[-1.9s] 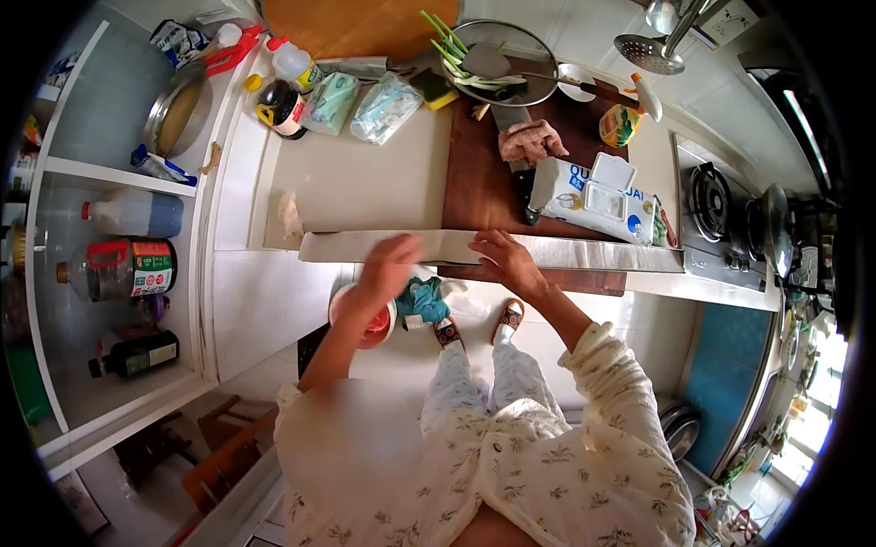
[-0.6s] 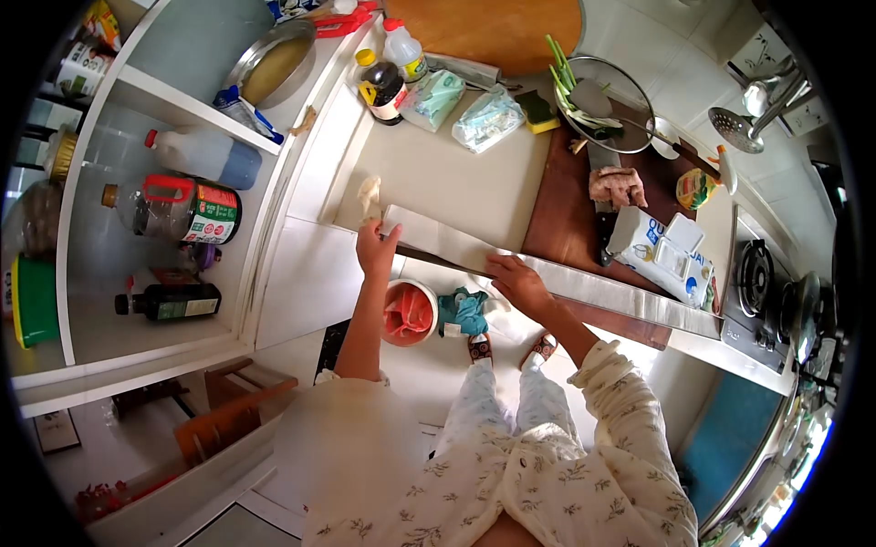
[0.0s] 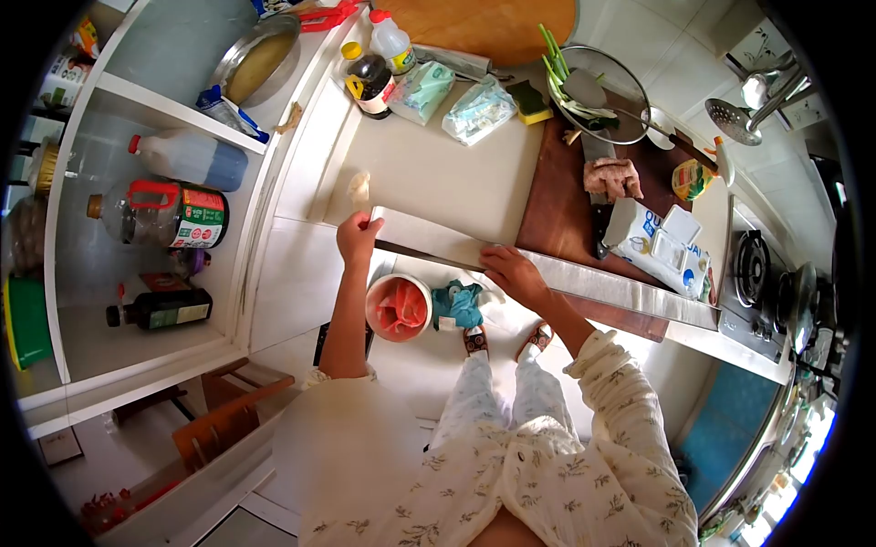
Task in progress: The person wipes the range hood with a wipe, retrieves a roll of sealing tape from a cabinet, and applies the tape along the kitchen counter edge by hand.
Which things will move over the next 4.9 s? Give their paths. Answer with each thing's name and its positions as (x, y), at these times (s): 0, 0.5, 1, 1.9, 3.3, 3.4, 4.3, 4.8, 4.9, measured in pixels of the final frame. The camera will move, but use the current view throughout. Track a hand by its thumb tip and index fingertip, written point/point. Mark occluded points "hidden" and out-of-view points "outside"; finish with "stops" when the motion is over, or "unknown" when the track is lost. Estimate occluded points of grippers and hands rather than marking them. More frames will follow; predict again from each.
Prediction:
long silvery-white strip: (545, 271) (542, 271) (532, 268) (536, 273) (539, 284) (549, 288) (564, 288) (571, 290) (578, 291)
left hand: (382, 221)/(370, 226) (378, 235)/(373, 233) (387, 238)/(372, 229) (388, 224)/(383, 220) (388, 242)/(388, 233) (395, 246)/(390, 235) (474, 290)/(476, 278) (476, 279)/(477, 275) (477, 279)/(480, 274)
right hand: (488, 275)/(485, 263) (453, 276)/(445, 258) (433, 264)/(424, 243) (422, 263)/(409, 241) (429, 285)/(419, 259) (460, 295)/(454, 270) (542, 306)/(544, 295) stops

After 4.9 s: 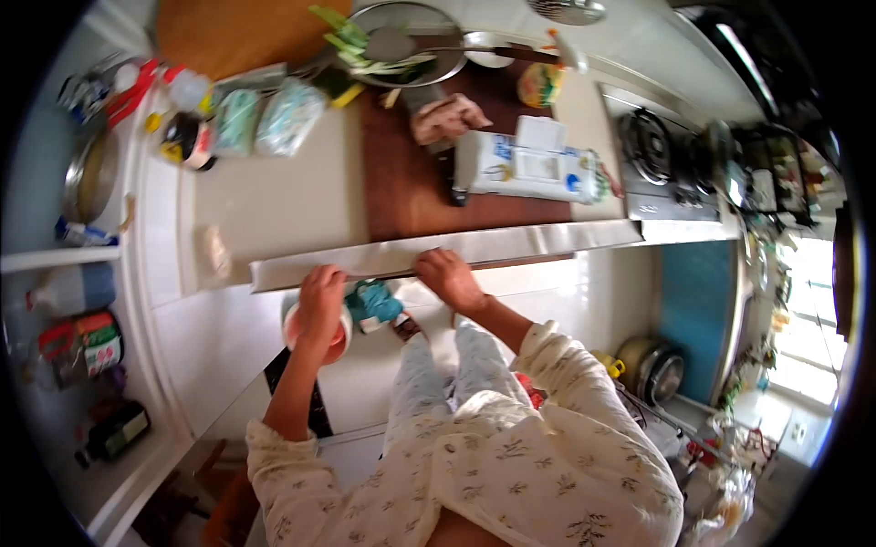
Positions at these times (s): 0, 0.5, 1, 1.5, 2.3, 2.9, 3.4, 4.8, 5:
long silvery-white strip: (449, 249) (499, 248) (529, 239) (532, 239) (571, 236) (541, 239) (552, 237) (561, 236) (560, 236)
left hand: (340, 284)/(341, 277) (464, 309)/(469, 291) (587, 267)/(593, 250) (614, 255)/(621, 241) (599, 250)/(601, 222) (561, 237)/(566, 227) (636, 251)/(642, 243) (606, 231)/(611, 223) (607, 227)/(606, 219)
right hand: (424, 280)/(418, 269) (593, 278)/(599, 271) (645, 246)/(648, 244) (629, 238)/(635, 227) (684, 244)/(691, 235) (651, 241)/(655, 238) (643, 237)/(643, 230) (650, 230)/(651, 226) (651, 230)/(651, 228)

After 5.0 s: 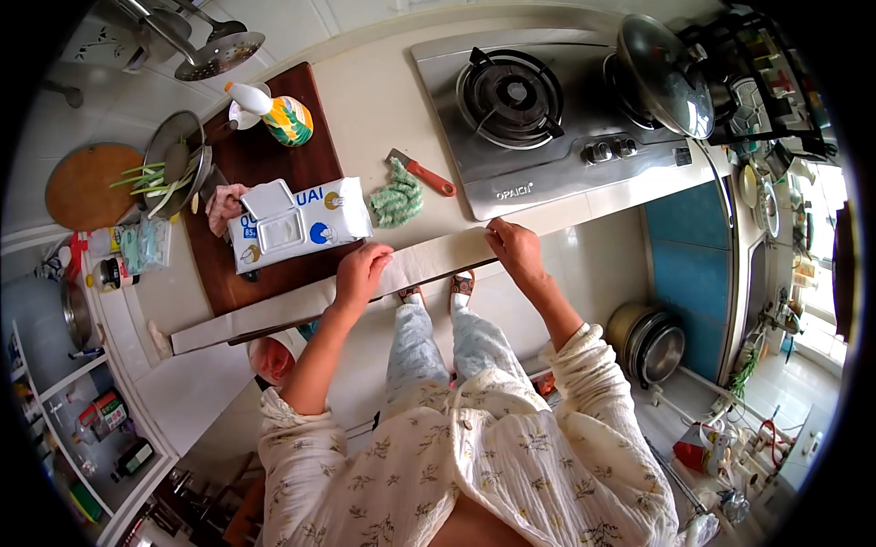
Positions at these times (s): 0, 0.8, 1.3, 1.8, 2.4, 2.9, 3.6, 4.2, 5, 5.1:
long silvery-white strip: (330, 291) (333, 292) (339, 288) (337, 288) (338, 288) (338, 291) (325, 295) (309, 305) (318, 300) (319, 299)
left hand: (392, 262)/(388, 254) (462, 295)/(478, 256) (469, 280)/(482, 251) (475, 283)/(484, 249) (475, 282)/(486, 248) (456, 269)/(472, 252) (395, 304)/(397, 288) (337, 290)/(326, 273) (364, 286)/(350, 277) (369, 283)/(358, 274)
right hand: (490, 237)/(493, 232) (486, 242)/(488, 235) (494, 246)/(494, 242) (495, 243)/(489, 237) (494, 244)/(486, 240) (478, 246)/(488, 238) (480, 238)/(488, 235) (448, 247)/(449, 236) (424, 269)/(419, 260) (424, 269)/(419, 260)

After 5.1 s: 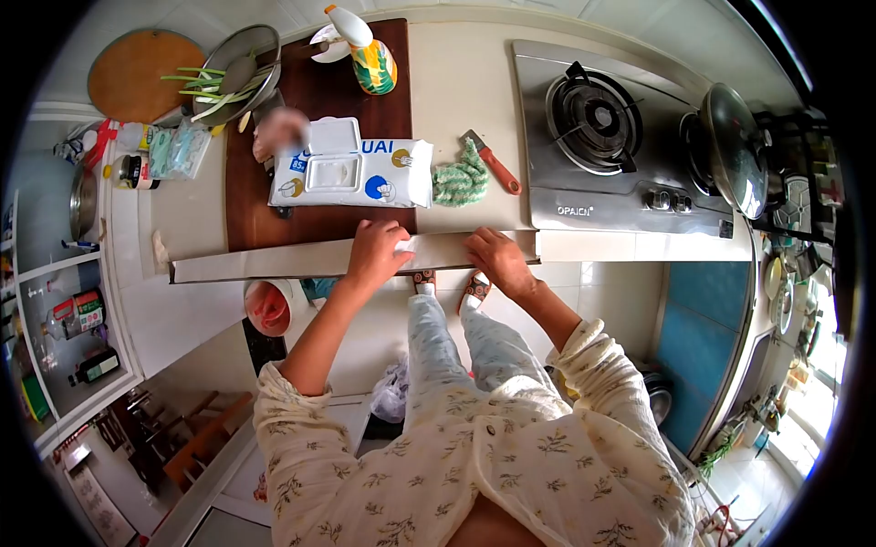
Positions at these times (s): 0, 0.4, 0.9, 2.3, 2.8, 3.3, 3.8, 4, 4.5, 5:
long silvery-white strip: (353, 256) (354, 258) (355, 258) (359, 260) (360, 258) (365, 256) (366, 255) (367, 253) (350, 249) (315, 258)
left hand: (411, 255)/(403, 242) (413, 257)/(410, 249) (412, 255)/(415, 252) (417, 250)/(409, 248) (447, 288)/(462, 258) (453, 266)/(470, 245) (451, 261)/(472, 243) (452, 260)/(471, 244) (456, 262)/(467, 248) (260, 285)/(253, 274)
right hand: (472, 258)/(471, 247) (476, 254)/(470, 240) (477, 249)/(465, 228) (498, 250)/(495, 240) (499, 249)/(498, 243) (499, 268)/(494, 248) (505, 270)/(510, 245) (507, 266)/(509, 243) (529, 256)/(523, 251) (414, 277)/(405, 257)

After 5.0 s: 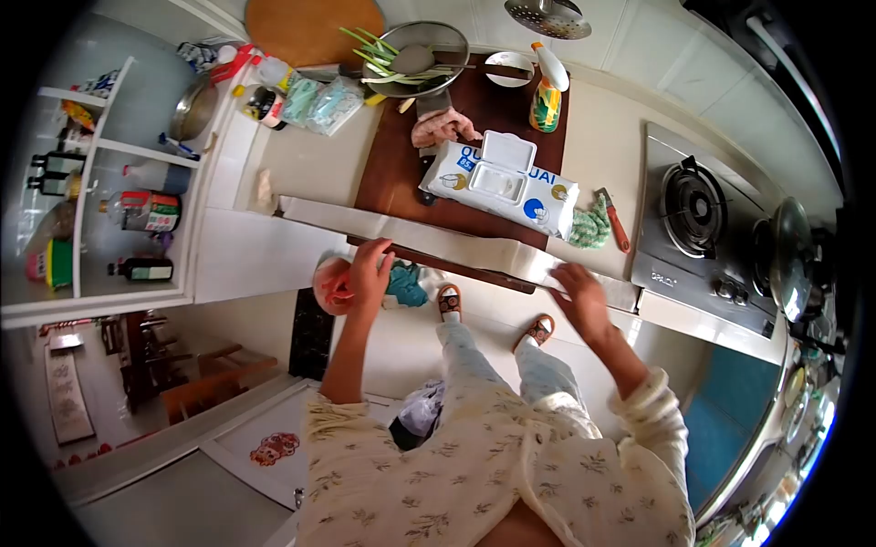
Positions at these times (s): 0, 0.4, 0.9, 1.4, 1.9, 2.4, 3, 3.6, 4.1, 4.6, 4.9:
long silvery-white strip: (457, 249) (428, 239) (413, 237) (398, 229) (399, 226) (398, 227) (395, 222) (393, 224) (401, 232) stops
left hand: (393, 255)/(390, 242) (412, 243)/(415, 233) (415, 244)/(413, 233) (297, 216)/(296, 206) (289, 207)/(280, 209) (282, 204)/(277, 203) (278, 194)/(274, 193) (273, 197)/(270, 196) (277, 202)/(274, 199) stops
right hand: (552, 291)/(552, 272) (491, 253)/(493, 244) (492, 250)/(493, 246) (491, 248)/(493, 244) (490, 249)/(492, 244) (489, 248)/(490, 239) (489, 244)/(495, 238) (478, 240)/(480, 228) (484, 245)/(483, 241) stops

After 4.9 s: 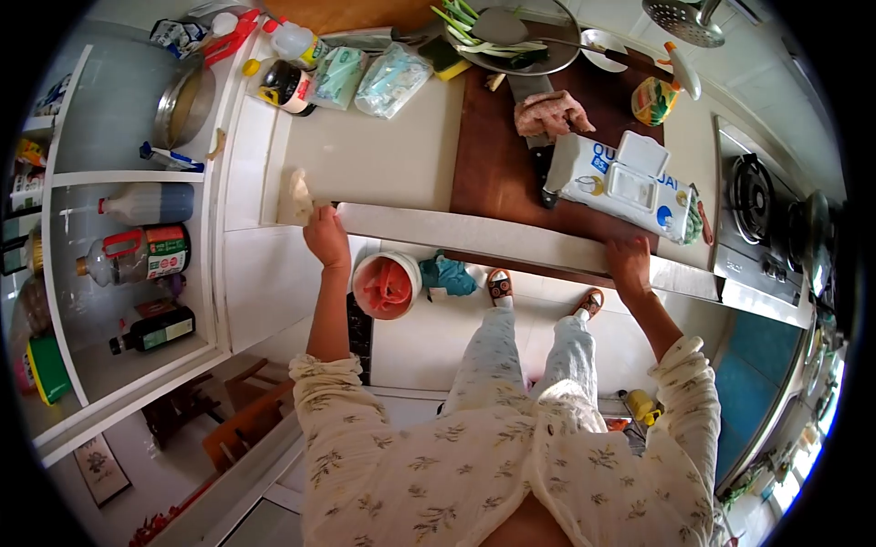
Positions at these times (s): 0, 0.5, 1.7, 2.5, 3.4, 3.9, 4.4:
long silvery-white strip: (523, 243) (530, 242) (517, 242) (516, 241) (533, 247) (567, 253) (596, 258)
left hand: (336, 216)/(332, 215) (336, 214)/(333, 212) (382, 232)/(374, 218) (390, 237)/(378, 229) (425, 249)/(421, 234) (585, 305)/(605, 284) (598, 289)/(613, 275)
right hand: (613, 251)/(610, 246) (543, 277)/(533, 262) (473, 257)/(476, 241) (473, 257)/(473, 238) (473, 259)/(478, 242) (638, 293)/(642, 274) (629, 292)/(631, 278)

